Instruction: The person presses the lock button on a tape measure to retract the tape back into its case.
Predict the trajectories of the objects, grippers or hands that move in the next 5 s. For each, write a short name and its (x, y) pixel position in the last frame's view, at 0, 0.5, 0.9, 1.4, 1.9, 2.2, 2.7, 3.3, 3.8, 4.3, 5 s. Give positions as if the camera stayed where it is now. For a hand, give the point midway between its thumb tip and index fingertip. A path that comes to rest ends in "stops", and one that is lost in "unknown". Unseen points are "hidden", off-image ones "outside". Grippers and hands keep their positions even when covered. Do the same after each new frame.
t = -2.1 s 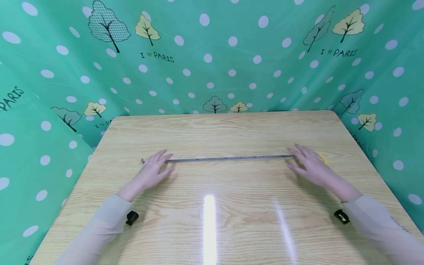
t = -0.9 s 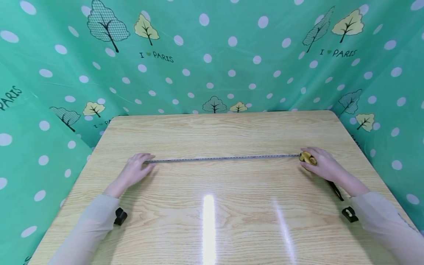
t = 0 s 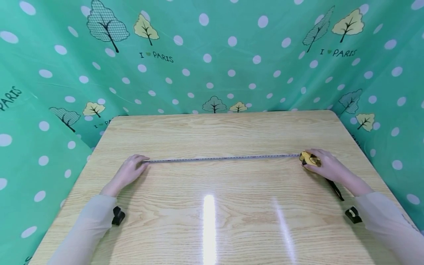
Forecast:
left hand: (144, 162) (144, 163) (143, 164) (142, 165) (140, 164) (137, 163) (133, 160) (131, 158) (130, 157) (130, 157) (134, 155)
right hand: (305, 159) (306, 160) (307, 162) (308, 163) (309, 161) (311, 160) (312, 158) (311, 161) (312, 163) (313, 164) (307, 161)

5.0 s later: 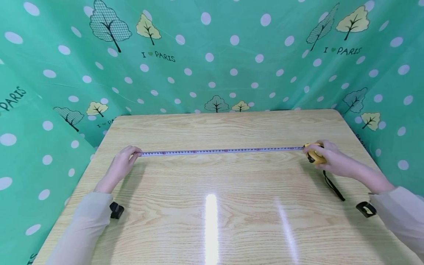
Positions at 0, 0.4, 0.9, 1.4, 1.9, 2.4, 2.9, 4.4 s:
yellow tape measure: (315, 154) (313, 154) (312, 154) (309, 154) (306, 153) (303, 154) (300, 154) (292, 155)
left hand: (136, 155) (137, 154) (137, 154) (139, 153) (141, 152) (143, 152) (144, 152) (151, 152)
right hand: (310, 161) (308, 156) (307, 156) (304, 155) (301, 155) (298, 155) (295, 155) (286, 157)

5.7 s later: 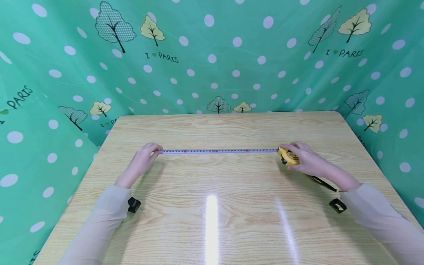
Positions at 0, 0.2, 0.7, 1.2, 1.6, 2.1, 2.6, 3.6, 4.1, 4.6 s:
yellow tape measure: (288, 156) (287, 156) (285, 155) (284, 156) (283, 155) (282, 155) (281, 155) (279, 156) (275, 156) (273, 156)
left hand: (158, 152) (160, 152) (164, 150) (167, 150) (169, 150) (169, 150) (171, 150) (174, 151) (176, 151) (179, 151)

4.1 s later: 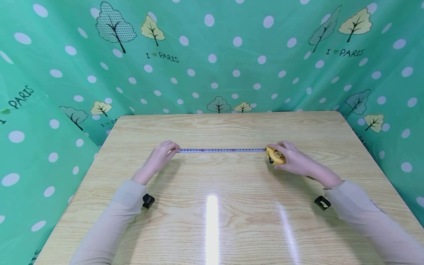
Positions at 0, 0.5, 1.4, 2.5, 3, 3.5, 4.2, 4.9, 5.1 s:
yellow tape measure: (276, 155) (274, 155) (270, 155) (266, 155) (264, 155) (263, 155) (259, 155) (255, 155) (255, 155)
left hand: (176, 151) (179, 151) (184, 151) (191, 151) (192, 151) (194, 152) (198, 152) (202, 152) (203, 152)
right hand: (270, 157) (268, 157) (265, 157) (260, 157) (258, 157) (257, 157) (253, 157) (249, 156) (248, 157)

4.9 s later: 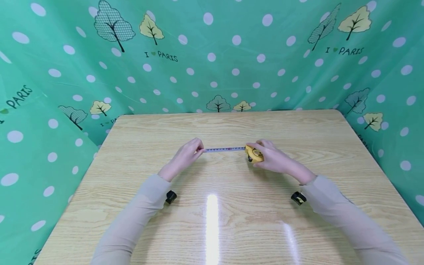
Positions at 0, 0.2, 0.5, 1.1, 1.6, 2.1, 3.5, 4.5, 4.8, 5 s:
yellow tape measure: (254, 154) (254, 154) (253, 154) (250, 153) (248, 154) (246, 154) (241, 155) (239, 156) stops
left hand: (201, 151) (202, 151) (205, 151) (208, 151) (211, 151) (213, 152) (216, 153) stops
right hand: (248, 155) (248, 156) (247, 156) (243, 156) (242, 156) (240, 156) (235, 158) (233, 158) stops

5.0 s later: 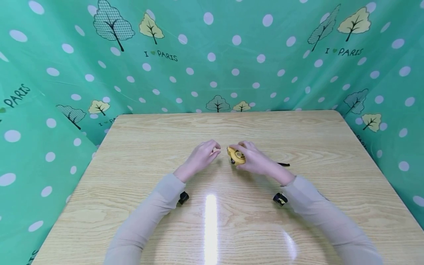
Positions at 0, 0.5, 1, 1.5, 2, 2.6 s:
yellow tape measure: (237, 155) (240, 154) (247, 155) (252, 155) stops
left hand: (218, 151) (213, 151) (209, 152) (204, 151) (200, 152) (194, 152)
right hand: (231, 157) (235, 157) (242, 157) (248, 156) stops

